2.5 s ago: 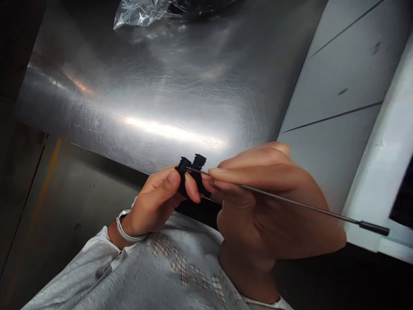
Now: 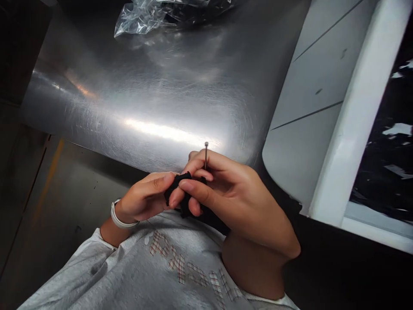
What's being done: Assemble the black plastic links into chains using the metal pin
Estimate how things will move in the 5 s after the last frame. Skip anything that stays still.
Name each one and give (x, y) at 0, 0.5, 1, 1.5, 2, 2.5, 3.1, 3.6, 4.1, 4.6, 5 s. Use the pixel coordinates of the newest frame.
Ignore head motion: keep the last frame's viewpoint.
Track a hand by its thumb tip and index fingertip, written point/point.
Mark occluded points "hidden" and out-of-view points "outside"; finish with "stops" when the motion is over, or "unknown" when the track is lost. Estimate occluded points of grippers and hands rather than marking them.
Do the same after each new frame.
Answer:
long thin metal pin: (206, 160) (211, 155) (218, 155) (223, 158) (229, 156) (230, 155) (234, 156) (237, 165) (205, 185) (182, 200) (195, 202)
pair of black plastic links: (183, 189) (189, 186) (193, 184) (199, 184) (204, 183) (205, 183) (206, 184) (190, 178) hidden hidden hidden
left hand: (178, 166)/(166, 206) (181, 167)/(166, 198) (185, 166)/(172, 198) (192, 169)/(174, 200) (197, 169)/(179, 198) (198, 169)/(184, 201) (200, 170)/(185, 202) (178, 165)/(174, 197) outside outside (354, 112)/(393, 112)
right hand: (169, 186)/(192, 183) (170, 182)/(196, 179) (175, 179)/(195, 177) (198, 184)/(203, 178) (204, 181)/(207, 178) (197, 177)/(205, 178) (202, 180)/(206, 178) (209, 180)/(201, 171) (194, 184)/(194, 186) (173, 216)/(181, 217) (180, 213)/(189, 216)

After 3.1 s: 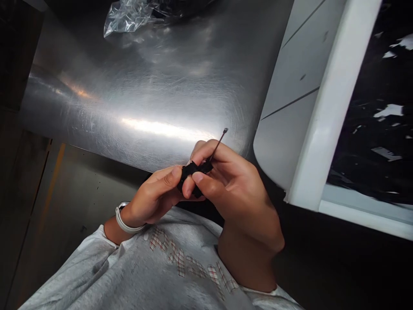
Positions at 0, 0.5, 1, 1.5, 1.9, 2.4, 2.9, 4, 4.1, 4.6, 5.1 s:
long thin metal pin: (217, 146) (226, 157) (198, 179) (177, 195) (191, 197) (184, 196) (185, 195) (300, 197) (323, 203) hidden hidden
pair of black plastic links: (194, 177) (181, 171) hidden hidden hidden hidden hidden hidden hidden hidden hidden
pair of black plastic links: hidden hidden hidden hidden hidden outside hidden (237, 155) (246, 158) hidden hidden
left hand: (187, 162)/(177, 195) (168, 160)/(168, 191) outside outside (345, 96)/(387, 93) (398, 75)/(405, 72) unknown
right hand: (185, 171)/(195, 170) (198, 172)/(193, 165) (188, 178)/(189, 180) (169, 211)/(177, 211) (177, 208)/(185, 210) (173, 207)/(182, 209) (175, 200)/(182, 207) (227, 179)/(223, 162) (238, 182)/(237, 165) unknown

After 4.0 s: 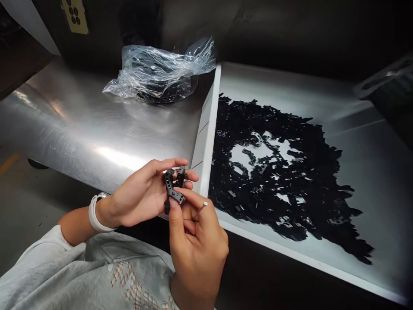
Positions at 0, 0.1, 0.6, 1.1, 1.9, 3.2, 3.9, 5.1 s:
long thin metal pin: (199, 211) (205, 213) (282, 216) (278, 235) hidden (277, 226) (255, 212) (291, 200)
pair of black plastic links: (175, 186) (178, 188) (240, 186) (246, 187) (230, 188) (210, 212) (202, 205) (181, 191)
left hand: (179, 167)/(188, 165) (178, 166)/(195, 166) (243, 189)/(247, 148) (256, 187)/(243, 146) (251, 202)/(251, 164) (210, 198)/(234, 223) (207, 186)/(198, 214) (178, 174)/(164, 202)
right hand: (171, 202)/(169, 189) (176, 203)/(175, 192) (234, 195)/(233, 189) (236, 199)/(239, 188) (229, 198)/(224, 187) (210, 202)/(228, 198) (208, 195)/(224, 188) (273, 192)/(231, 189)

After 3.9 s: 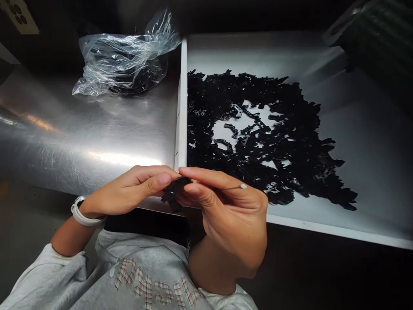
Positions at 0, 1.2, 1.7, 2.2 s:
long thin metal pin: (221, 189) (251, 169) (228, 182) (215, 173)
pair of black plastic links: (176, 192) (157, 182) (152, 184) (158, 182)
left hand: (178, 173)/(180, 201) (149, 166)/(144, 197) (139, 167)/(144, 201) (143, 165)/(151, 199)
right hand: (179, 181)/(189, 171) (235, 165)/(198, 171) (201, 172)/(202, 168) (225, 168)/(201, 175)

